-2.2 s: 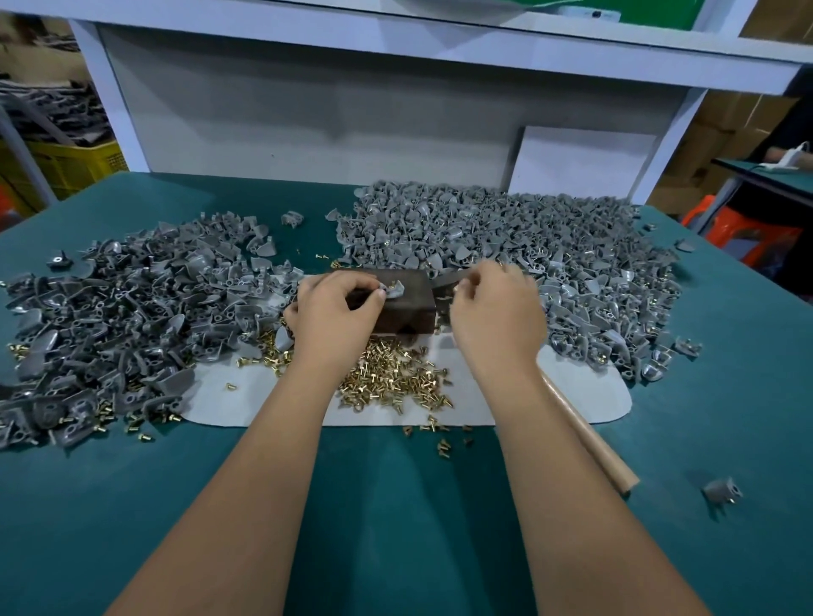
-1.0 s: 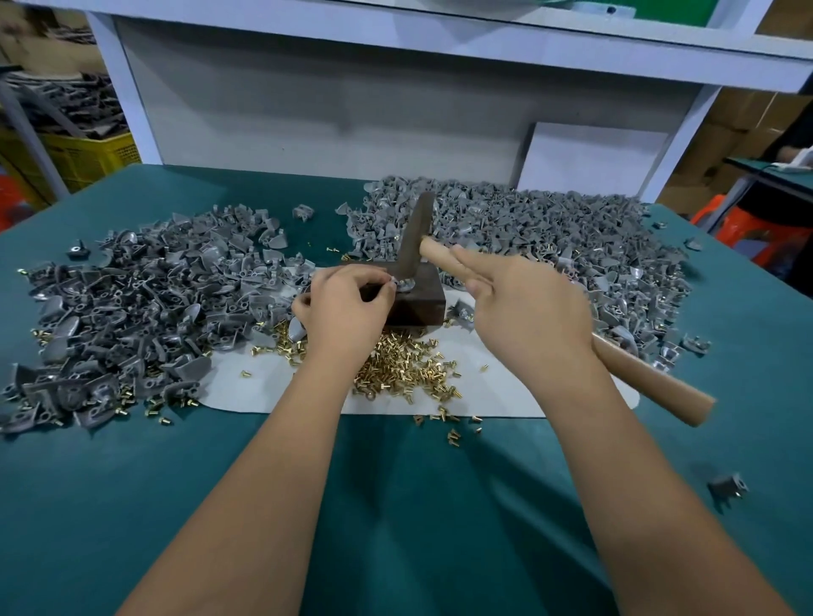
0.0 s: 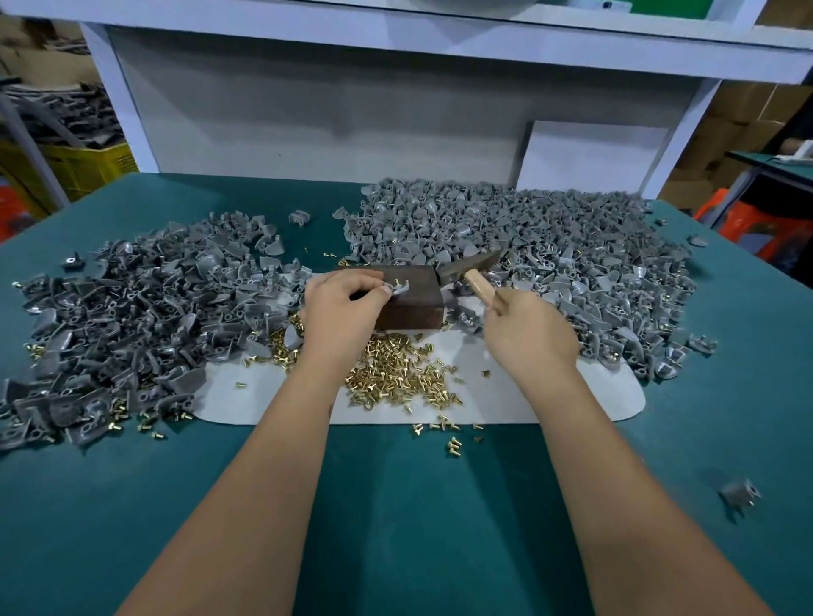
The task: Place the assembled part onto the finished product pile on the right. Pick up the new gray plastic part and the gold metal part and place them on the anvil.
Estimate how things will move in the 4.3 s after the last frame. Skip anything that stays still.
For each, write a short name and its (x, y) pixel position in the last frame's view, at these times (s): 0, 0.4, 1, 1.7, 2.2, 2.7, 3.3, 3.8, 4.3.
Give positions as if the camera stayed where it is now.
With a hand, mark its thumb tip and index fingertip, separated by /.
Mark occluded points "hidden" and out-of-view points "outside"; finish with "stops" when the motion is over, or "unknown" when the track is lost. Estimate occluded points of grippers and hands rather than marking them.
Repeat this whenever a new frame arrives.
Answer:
wooden-handled hammer: (523, 340) (538, 371) stops
small gray plastic part: hidden hidden hidden hidden (419, 285) (399, 286) (387, 290) (387, 291) (378, 293)
left hand: (383, 284)/(390, 282) (391, 284)/(398, 280) (372, 280)/(395, 268) (250, 263)/(267, 240) (374, 285)/(390, 261) (368, 287)/(403, 255) (380, 288)/(382, 266) (378, 288)/(388, 266) (410, 285)/(408, 278)
right hand: (496, 307)/(492, 315) (396, 285)/(406, 274) (419, 275)/(447, 233) (301, 353)/(287, 342) (419, 288)/(413, 275) (411, 311)/(409, 323) (385, 347)/(383, 343) (422, 286)/(417, 271) (413, 280)/(415, 261)

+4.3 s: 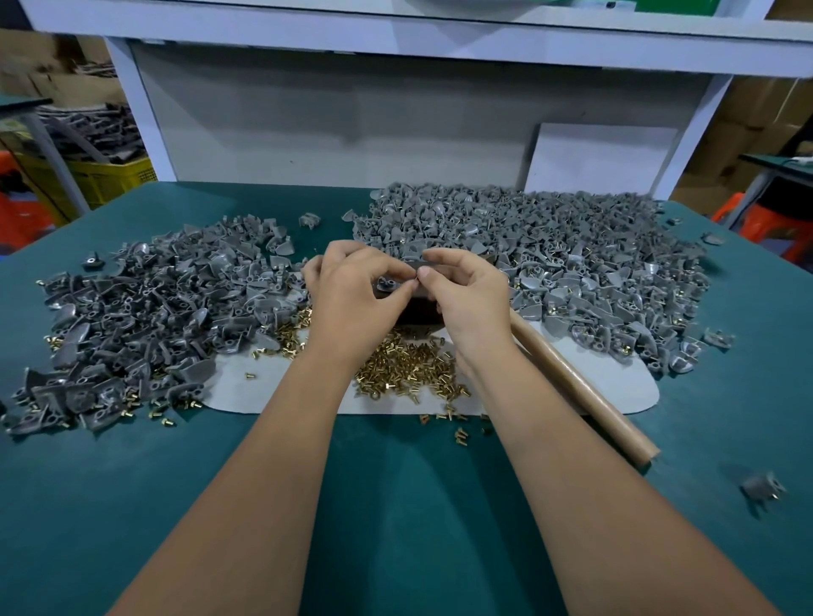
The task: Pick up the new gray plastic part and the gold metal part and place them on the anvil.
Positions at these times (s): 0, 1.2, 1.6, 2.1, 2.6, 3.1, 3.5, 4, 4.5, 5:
left hand: (416, 278)/(415, 270) (387, 277)/(396, 270) (391, 280)/(394, 278) (391, 279)/(394, 278) (390, 280)/(394, 279) (391, 279)/(394, 277) (392, 278)/(395, 277) stops
right hand: (420, 273)/(421, 254) (402, 275)/(401, 238) (403, 276)/(389, 233) (402, 275)/(390, 251) (399, 271)/(392, 276) (400, 277)/(395, 280) (403, 275)/(396, 282) (398, 270)/(396, 280) (402, 275)/(397, 281) (407, 265)/(401, 283)

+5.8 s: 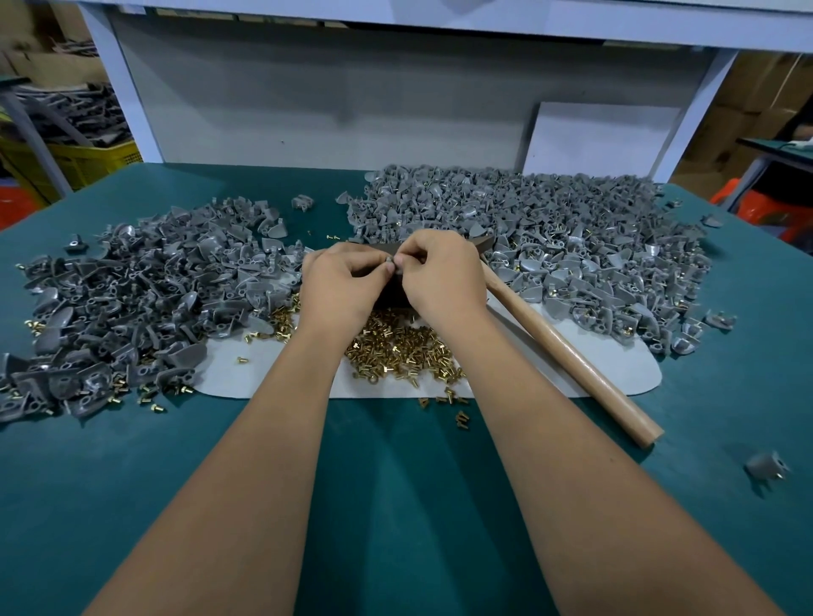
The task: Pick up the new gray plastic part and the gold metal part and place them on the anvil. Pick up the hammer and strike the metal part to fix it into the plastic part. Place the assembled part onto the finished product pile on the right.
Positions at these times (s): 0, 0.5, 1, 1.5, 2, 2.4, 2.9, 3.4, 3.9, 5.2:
wooden-handled hammer: (549, 338) (549, 338) (549, 338) (547, 332) (570, 288) (551, 286) (542, 272) (537, 301) (552, 314) (540, 336)
right hand: (398, 252)/(393, 263) (399, 251)/(395, 262) (427, 238)/(415, 262) (494, 284)/(505, 292) (506, 251)/(492, 206) (477, 256)/(450, 204) (474, 232)/(447, 169) (471, 263)/(437, 209) (513, 275)/(511, 237) (477, 211)/(516, 191)

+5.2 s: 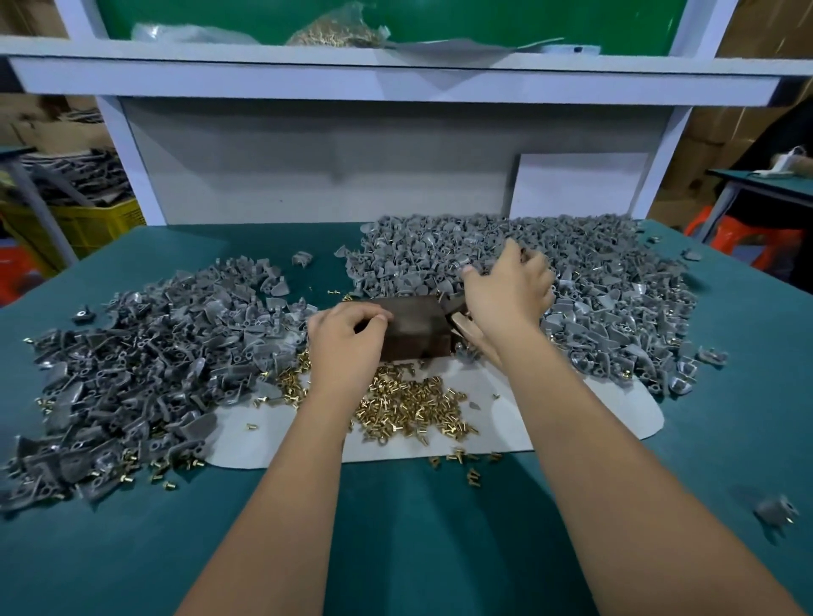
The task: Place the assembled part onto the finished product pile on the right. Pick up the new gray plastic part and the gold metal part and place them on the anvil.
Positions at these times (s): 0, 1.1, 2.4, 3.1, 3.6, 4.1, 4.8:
left hand: (379, 310)/(395, 312) (299, 342)/(316, 332) (389, 308)/(392, 307) (395, 321)/(409, 318) (393, 323)/(406, 319) (394, 314)/(395, 311) (393, 312)/(397, 316)
right hand: (471, 265)/(506, 244) (338, 391)/(352, 380) (424, 319)/(420, 314) (414, 318)/(403, 317) (418, 317)/(402, 305) (418, 308)/(396, 284) (417, 319)/(379, 290)

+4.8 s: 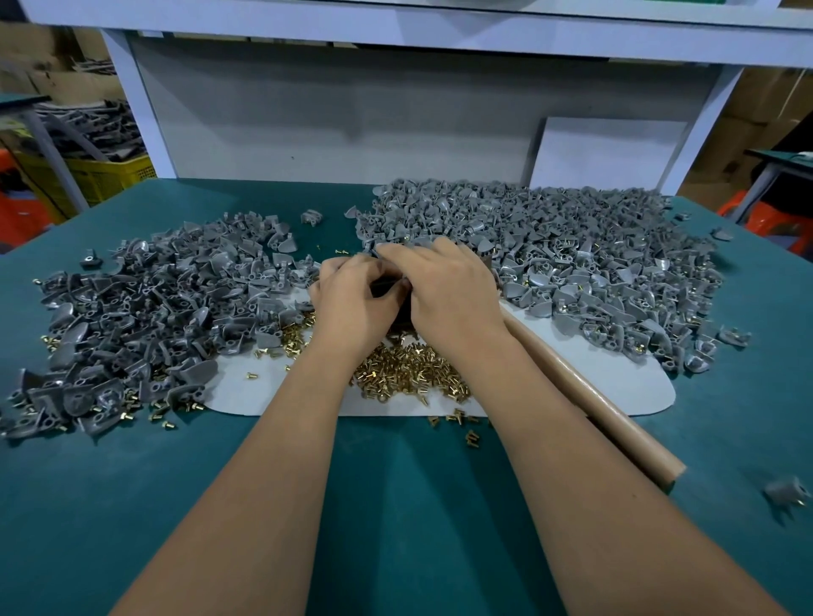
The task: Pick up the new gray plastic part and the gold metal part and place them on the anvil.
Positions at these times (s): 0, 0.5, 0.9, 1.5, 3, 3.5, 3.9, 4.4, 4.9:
left hand: (401, 271)/(405, 276) (392, 268)/(398, 267) (381, 268)/(389, 263) (381, 267)/(387, 262) (401, 264)/(402, 261) stops
right hand: (426, 280)/(388, 247) (428, 268)/(405, 257) (397, 331)/(395, 328) (390, 361)/(388, 347) (417, 261)/(410, 252) (413, 266)/(406, 273) (414, 267)/(408, 275) (425, 261)/(406, 261) (409, 266)/(406, 268)

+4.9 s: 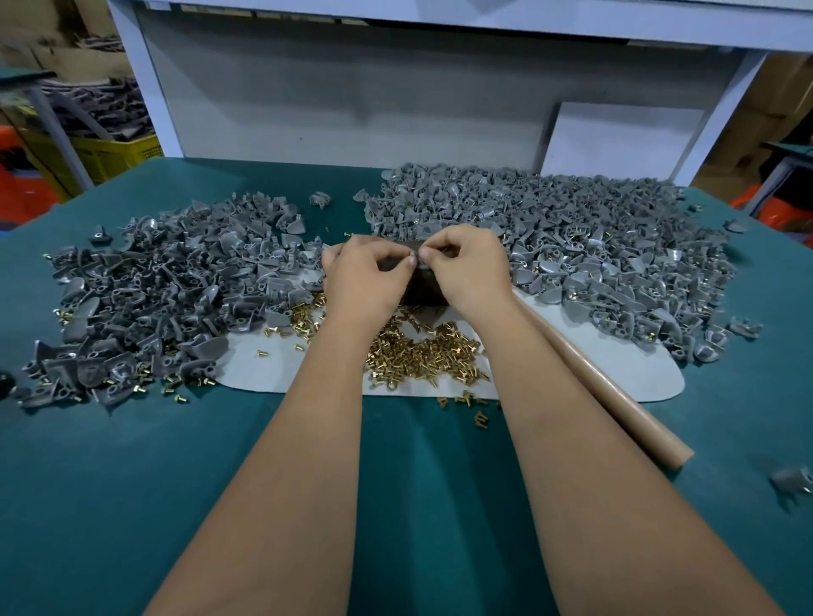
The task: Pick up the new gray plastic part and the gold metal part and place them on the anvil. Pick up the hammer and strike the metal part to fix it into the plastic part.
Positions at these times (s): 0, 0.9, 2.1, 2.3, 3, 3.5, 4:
wooden-handled hammer: (575, 361) (575, 361) (575, 361) (575, 361) (575, 361) (575, 361) (561, 341)
right hand: (419, 249)/(417, 250) (422, 246)/(417, 251) (423, 250)/(418, 252) (423, 249)/(418, 254) (426, 250)/(420, 254) (444, 232)/(426, 234) (497, 302)/(514, 310)

